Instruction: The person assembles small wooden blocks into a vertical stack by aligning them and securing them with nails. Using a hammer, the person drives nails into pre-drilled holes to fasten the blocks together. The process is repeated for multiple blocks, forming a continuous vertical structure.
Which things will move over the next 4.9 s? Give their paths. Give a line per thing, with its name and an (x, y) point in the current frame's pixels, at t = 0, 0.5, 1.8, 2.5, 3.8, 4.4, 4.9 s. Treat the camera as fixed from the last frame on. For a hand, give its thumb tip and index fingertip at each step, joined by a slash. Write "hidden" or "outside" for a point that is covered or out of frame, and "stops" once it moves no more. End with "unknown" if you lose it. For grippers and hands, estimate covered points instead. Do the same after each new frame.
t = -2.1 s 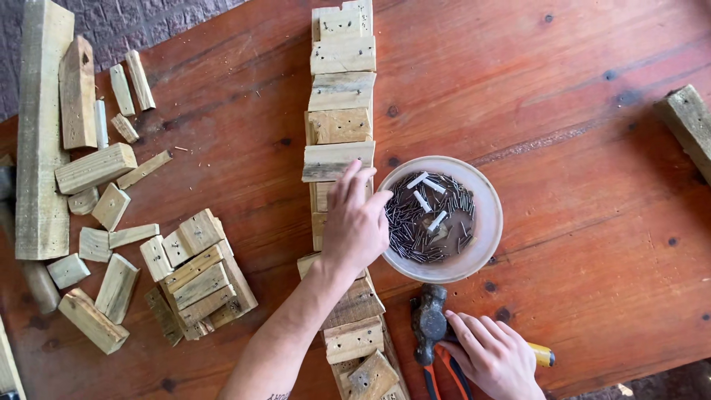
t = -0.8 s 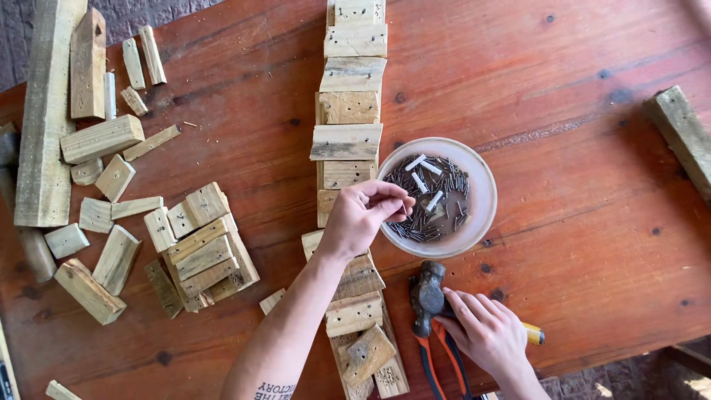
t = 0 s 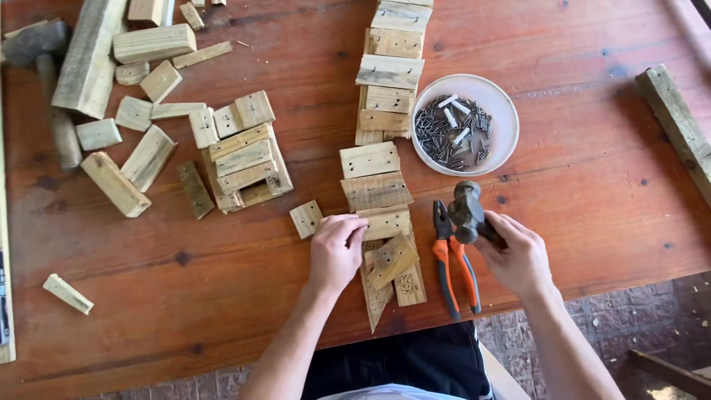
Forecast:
ball-peen hammer with yellow handle: (480, 226) (429, 229) (410, 233) (397, 233) (418, 226) (404, 224) (398, 228)
left hand: (363, 226)/(367, 225) (367, 227)/(367, 224) (366, 231)/(361, 217) (369, 239)/(354, 221) (368, 240)/(366, 224) (369, 239)/(356, 215) (374, 241)/(351, 215)
right hand: (471, 236)/(479, 213) (426, 243)/(425, 254) (408, 244)/(410, 265) (395, 248)/(399, 258) (413, 238)/(422, 242) (398, 234)/(404, 228) (388, 238)/(399, 233)

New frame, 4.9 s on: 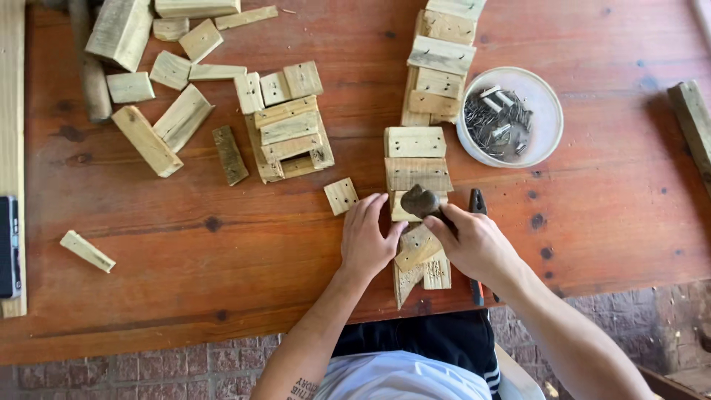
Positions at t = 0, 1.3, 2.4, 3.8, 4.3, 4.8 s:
ball-peen hammer with yellow handle: (435, 211) (528, 226) (523, 224) stops
short row of wooden blocks nailed to a board: (419, 204) (412, 206) (407, 187) stops
flat brownish wooden block with a knot: (420, 247) (428, 270) (418, 250) stops
left hand: (406, 222)/(385, 195) (426, 286)/(421, 265) (463, 192)/(464, 186) (511, 159)/(514, 154) (526, 136)/(518, 137) (516, 139)/(525, 118)
right hand: (428, 220)/(434, 216) (521, 233)/(518, 225) (498, 226)/(516, 211) (493, 223)/(510, 211) stops

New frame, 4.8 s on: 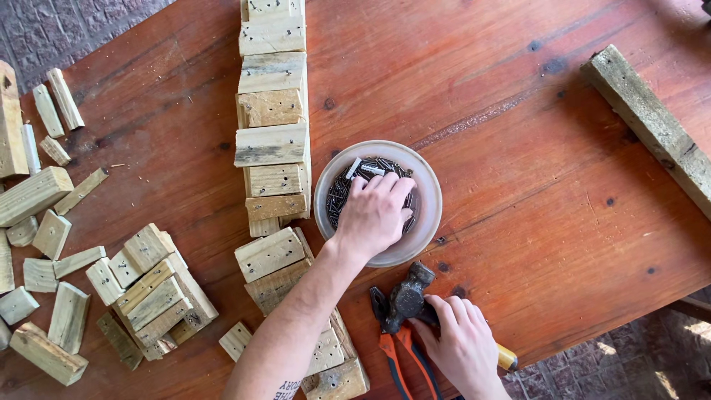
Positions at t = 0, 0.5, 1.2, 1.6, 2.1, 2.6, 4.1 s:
left hand: (409, 214)/(409, 189) (409, 210)/(408, 201) (395, 191)/(401, 196) (390, 202)/(394, 201) (352, 266)/(352, 262) (312, 369)/(314, 368) (281, 374)/(283, 374)

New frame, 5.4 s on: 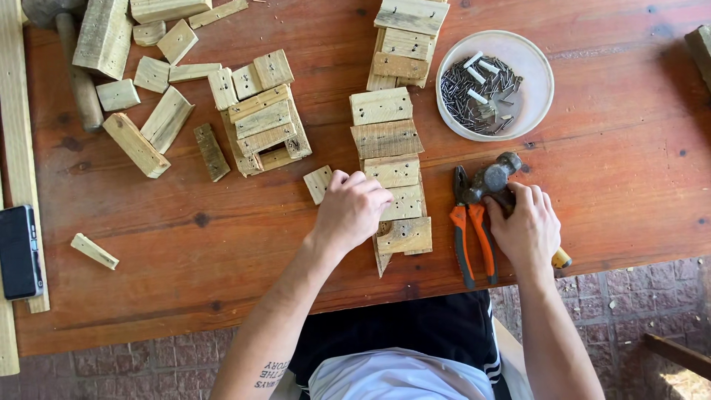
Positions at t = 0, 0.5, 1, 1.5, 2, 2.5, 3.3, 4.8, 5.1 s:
ball-peen hammer with yellow handle: (512, 202) (512, 202) (512, 202) (513, 200) (510, 194) (461, 211) (458, 220) (462, 213) (460, 211)
left hand: (386, 202)/(386, 204) (390, 199)/(399, 201) (412, 204)/(411, 206) (413, 202)/(418, 197) (417, 208)/(412, 193) (413, 209)/(413, 167) (416, 215)/(418, 185) (426, 247)/(407, 214) (427, 245)/(406, 215)
right hand: (485, 203)/(512, 187) (485, 204)/(512, 187) (485, 203)/(511, 186) (486, 203)/(512, 186) (495, 205)/(504, 192) (458, 220)/(466, 231) (452, 230)/(457, 233) (457, 219)/(458, 223) (453, 220)/(458, 226)

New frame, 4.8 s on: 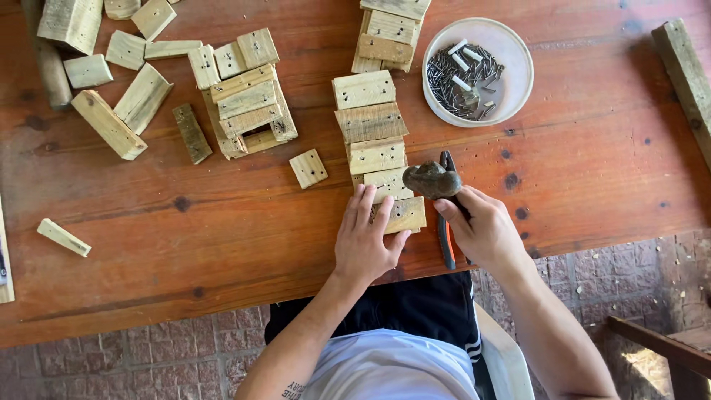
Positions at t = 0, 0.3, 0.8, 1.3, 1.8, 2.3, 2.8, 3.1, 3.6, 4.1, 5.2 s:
ball-peen hammer with yellow handle: (447, 192) (445, 191) (446, 185) (434, 186) (437, 186) (418, 185) (412, 186) (435, 170) (434, 178) (400, 194) (506, 181)
left hand: (410, 229)/(392, 196) (411, 227)/(391, 197) (410, 226)/(390, 196) (411, 226)/(390, 196) (383, 190)/(381, 175) (376, 188)/(373, 189) (370, 203)/(368, 192) (406, 242)/(390, 205) (401, 241)/(390, 204) (401, 234)/(389, 202) (398, 236)/(382, 208)
right hand: (441, 199)/(442, 203) (438, 200)/(442, 206) (441, 194)/(444, 196) (423, 197)/(432, 193) (433, 197)/(441, 184) (412, 192)/(415, 196) (407, 195)/(411, 192) (429, 182)/(426, 183) (423, 191)/(424, 189) (395, 206)/(403, 190) (495, 189)/(501, 188)

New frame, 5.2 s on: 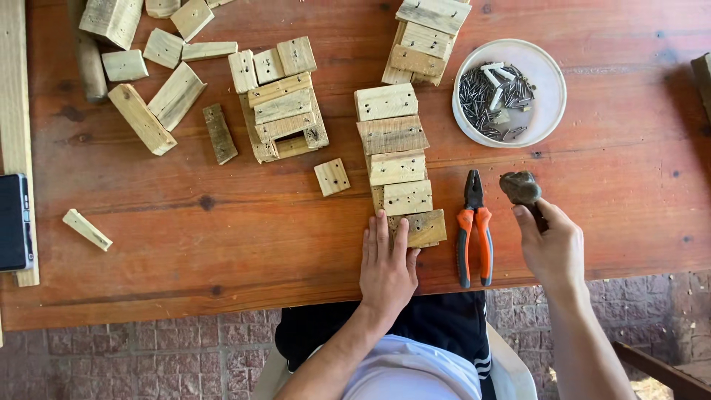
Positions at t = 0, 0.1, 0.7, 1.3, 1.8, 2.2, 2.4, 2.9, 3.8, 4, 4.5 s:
short row of wooden blocks nailed to a board: (398, 168) (398, 166) (375, 149) (374, 149) (346, 131) (324, 119) (327, 112) (362, 110) (397, 98) (402, 96) (398, 101)
flat brownish wooden block with a knot: (419, 229) (418, 228) (399, 212) (398, 211) (369, 194) (344, 184) (348, 177) (370, 177) (411, 162) (415, 160) (406, 166)
long row of wooden blocks nailed to a board: (432, 16) (432, 16) (432, 16) (432, 16) (432, 16) (432, 16) (432, 16) outside outside stops
round plastic tub of nails: (509, 93) (509, 93) (509, 93) (509, 93) (509, 93) (509, 93) (509, 93) (509, 93) (500, 111) stops
left hand: (417, 249)/(404, 220) (416, 247)/(402, 220) (391, 232)/(365, 207) (386, 238)/(360, 205) (354, 222)/(336, 195) (329, 209)/(315, 184) (330, 203)/(317, 179) (347, 200)/(337, 169) (411, 179)/(405, 155) (412, 172)/(403, 162) (403, 179)/(396, 165)
right hand: (519, 210)/(524, 209) (519, 209)/(523, 206) (508, 204)/(526, 193) (443, 192)/(442, 173) (388, 181)/(385, 158) (370, 171)/(361, 148) (354, 71)/(345, 51) (403, 71)/(396, 52) (454, 153)/(452, 128) (503, 125)/(502, 112) (481, 137)/(474, 129)

